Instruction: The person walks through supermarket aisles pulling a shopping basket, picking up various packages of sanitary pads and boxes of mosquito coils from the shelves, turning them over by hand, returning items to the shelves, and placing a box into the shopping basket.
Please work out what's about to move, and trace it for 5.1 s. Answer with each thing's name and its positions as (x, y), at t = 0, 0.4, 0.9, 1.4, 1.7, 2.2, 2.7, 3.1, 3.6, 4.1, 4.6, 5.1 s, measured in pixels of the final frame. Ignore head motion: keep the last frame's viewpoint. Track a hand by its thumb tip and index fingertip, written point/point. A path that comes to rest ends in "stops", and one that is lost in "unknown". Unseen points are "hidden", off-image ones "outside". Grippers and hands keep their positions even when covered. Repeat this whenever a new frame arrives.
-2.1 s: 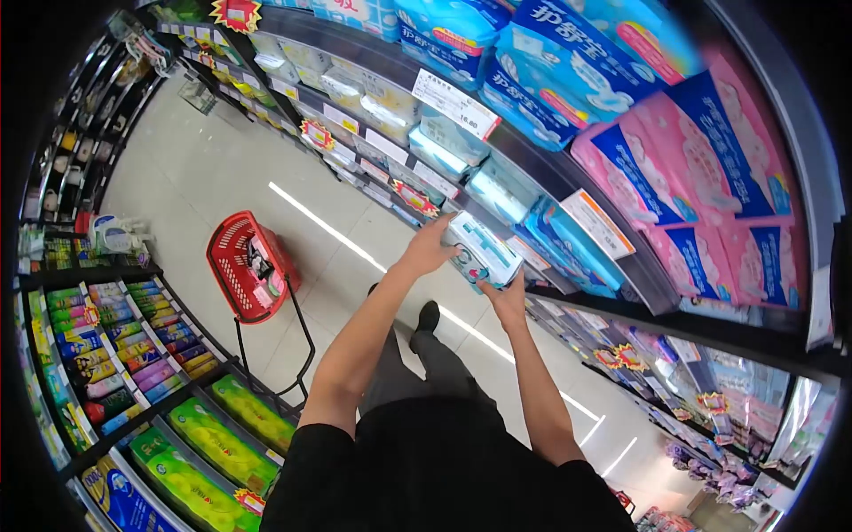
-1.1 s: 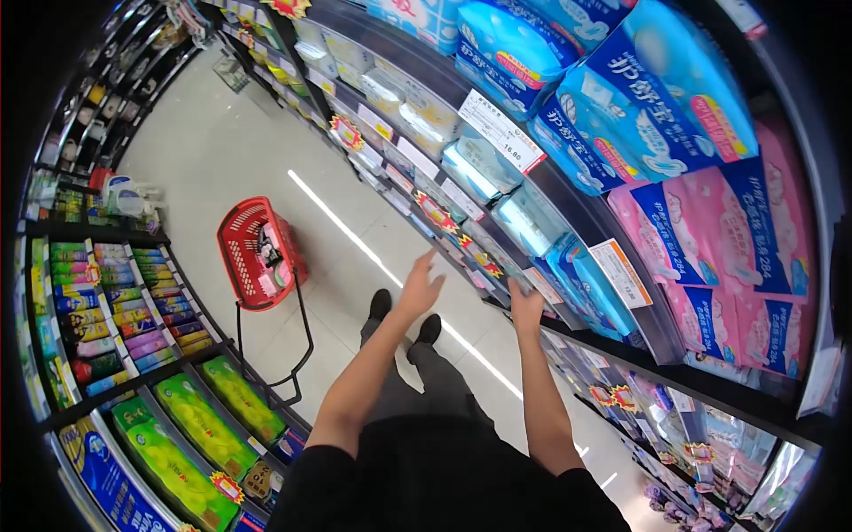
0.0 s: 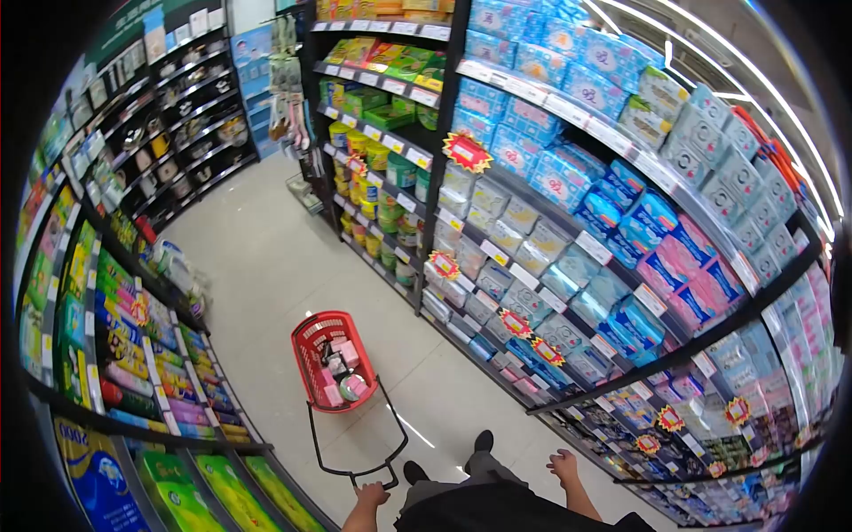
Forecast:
red shopping basket with black pull handle: (334, 362) (337, 363) (365, 379) (381, 397) (377, 401) (373, 401) (367, 397) stops
pink and blue sanitary pad pack: hidden (685, 385) (685, 385) (685, 385) (685, 385) (685, 385) (685, 385) (692, 395) (661, 447) (613, 501) (619, 493) (645, 455)
left hand: (387, 492)/(379, 482) (389, 482)/(374, 478) (422, 448)/(406, 453) (447, 444)/(434, 455) (458, 476)/(446, 485) (475, 505)/(465, 506) (690, 391)/(682, 376) (691, 407)/(688, 389) (669, 450)/(654, 437) (605, 509)/(595, 488) (616, 504)/(597, 484) (639, 464)/(627, 454)
right hand: (551, 458)/(557, 451) (558, 480)/(564, 476) (576, 490)/(578, 487) (586, 511)/(585, 511) (574, 520)/(574, 518) (602, 525)/(600, 523) (699, 405)/(705, 399) (697, 409)/(698, 401) (679, 453)/(676, 421) (640, 503)/(623, 480) (644, 493)/(627, 466) (668, 464)/(660, 428)

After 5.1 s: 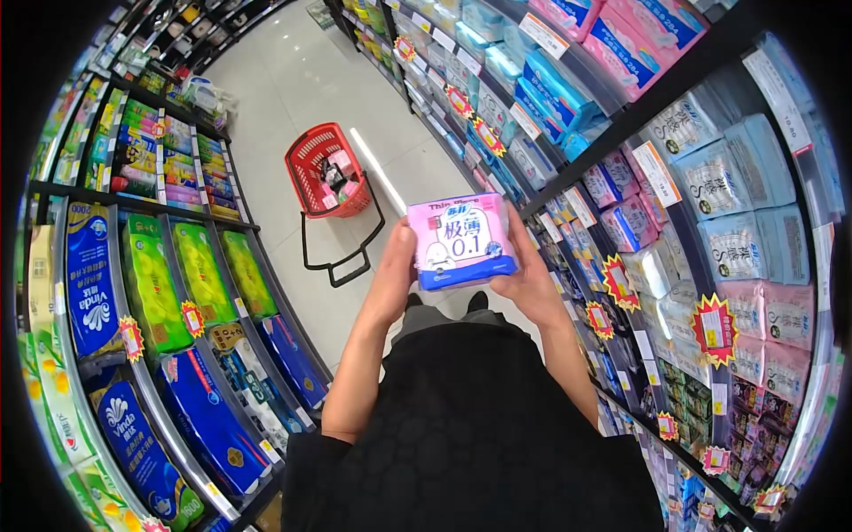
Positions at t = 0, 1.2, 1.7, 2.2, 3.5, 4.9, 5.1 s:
pink and blue sanitary pad pack: (461, 241) (384, 247) (383, 246) (396, 243) (337, 231) (540, 249) (604, 240)
left hand: (413, 228)/(425, 218) (350, 240)/(357, 205) (353, 240)/(352, 201) (350, 233)/(358, 205) (294, 222)/(340, 206) (511, 257)/(512, 214) (575, 256)/(586, 213)
right hand: (486, 276)/(509, 211) (391, 272)/(427, 214) (397, 264)/(423, 218) (414, 255)/(424, 227) (356, 275)/(381, 207) (523, 282)/(587, 265) (591, 269)/(650, 260)

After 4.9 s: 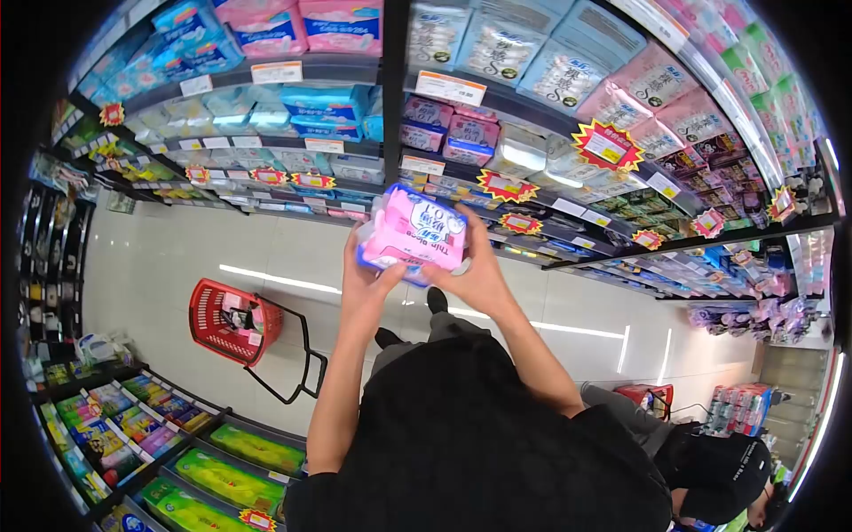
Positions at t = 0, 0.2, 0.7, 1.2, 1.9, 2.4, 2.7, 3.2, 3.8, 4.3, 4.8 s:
red shopping basket with black pull handle: (234, 322) (234, 322) (234, 322) (234, 322) (234, 322) (234, 322) (229, 320) (219, 316) (194, 313) (172, 309) (154, 295)
pink and blue sanitary pad pack: (414, 235) (456, 176) (479, 127) (478, 132) (477, 127) (477, 127) (477, 127) (477, 127) (477, 127) hidden hidden
left hand: (399, 264)/(371, 230) (447, 211)/(425, 171) (475, 138)/(459, 118) (465, 145)/(451, 126) (349, 398)/(335, 393) (333, 391)/(319, 384) (333, 380)/(322, 376) (286, 348)/(285, 358) (225, 342)/(228, 351) (186, 342)/(190, 351) (158, 316)/(161, 324)
right hand: (426, 272)/(460, 209) (467, 208)/(504, 154) (495, 138)/(506, 123) (498, 144)/(510, 127) (470, 294)/(475, 272) (447, 325)/(449, 307) (453, 309)/(460, 294) (403, 258)/(411, 251) (356, 275)/(362, 276) (274, 302)/(284, 302) (248, 276)/(255, 277)

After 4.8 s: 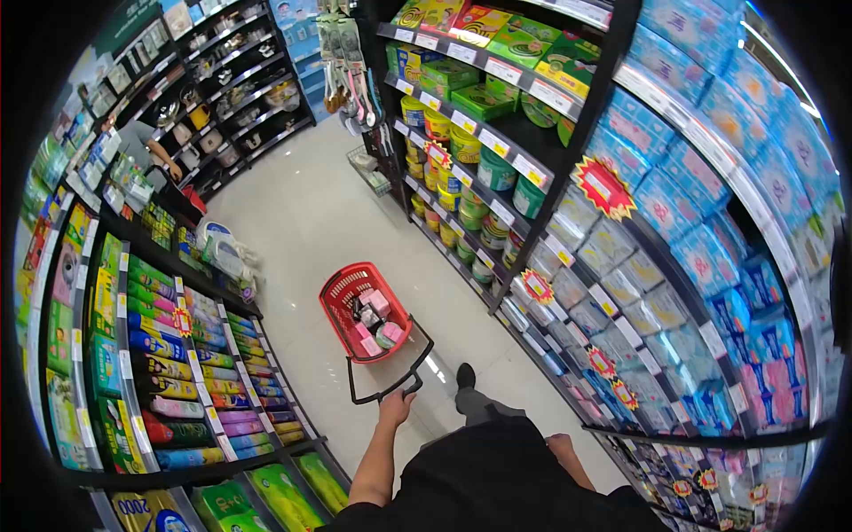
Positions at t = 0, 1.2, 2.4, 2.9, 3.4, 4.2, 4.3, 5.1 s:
red shopping basket with black pull handle: (365, 313) (320, 245) stops
green mosquito coil box: (479, 102) (479, 102) (477, 104) (481, 110) (396, 170) (331, 217) stops
left hand: (415, 393)/(403, 395) (355, 303)/(349, 306) (456, 90)/(443, 87) (446, 93)/(447, 98) (364, 161)/(360, 150) (298, 186)/(302, 185) (298, 186)/(302, 183) (295, 189)/(304, 190)
right hand: (545, 439)/(546, 442) (474, 142)/(481, 144) (484, 100)/(487, 108) (492, 97)/(489, 102) (409, 160)/(412, 158) (345, 208)/(340, 216) (341, 211)/(333, 222) (352, 202)/(351, 199)

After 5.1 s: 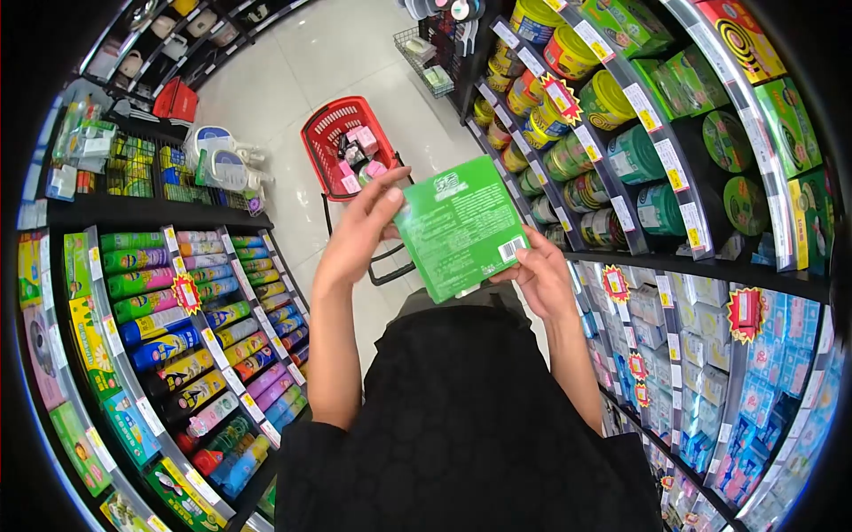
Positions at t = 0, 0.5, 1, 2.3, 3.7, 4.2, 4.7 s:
green mosquito coil box: (462, 229) (462, 215) (433, 240) (452, 224) (667, 110) (655, 87) (659, 93)
left hand: (406, 196)/(411, 181) (420, 210)/(416, 187) (447, 210)/(506, 235) (463, 241)/(494, 270) (667, 88)/(651, 76) (655, 71)/(636, 59) (535, 135)/(528, 125)
right hand: (519, 247)/(504, 223) (509, 259)/(506, 229) (487, 229)/(498, 186) (509, 219)/(505, 204) (700, 139)/(703, 143) (689, 106)/(689, 108) (696, 144)/(701, 136)

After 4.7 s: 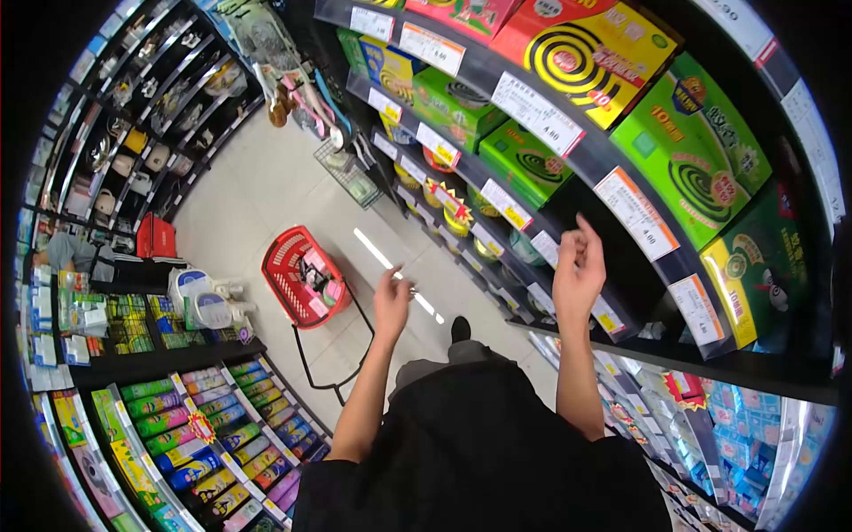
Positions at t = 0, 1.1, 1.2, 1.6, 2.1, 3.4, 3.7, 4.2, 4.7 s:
red shopping basket with black pull handle: (306, 277) (306, 277) (306, 279) (318, 298) (350, 335) (357, 381) (353, 373) (338, 358) (321, 340)
left hand: (405, 280)/(402, 266) (368, 406)/(358, 393) (367, 399)/(355, 394) (368, 407)/(357, 409) (401, 444)/(390, 447) (395, 506)/(384, 502) (382, 505)/(370, 500) (398, 471)/(388, 473) (377, 446)/(366, 445)
right hand: (565, 237)/(575, 218) (523, 509)/(527, 510) (526, 499)/(526, 497) (512, 495)/(514, 491) (551, 499)/(550, 496) (516, 518)/(518, 515) (517, 525)/(517, 524) (523, 509)/(521, 509) (545, 479)/(543, 480)

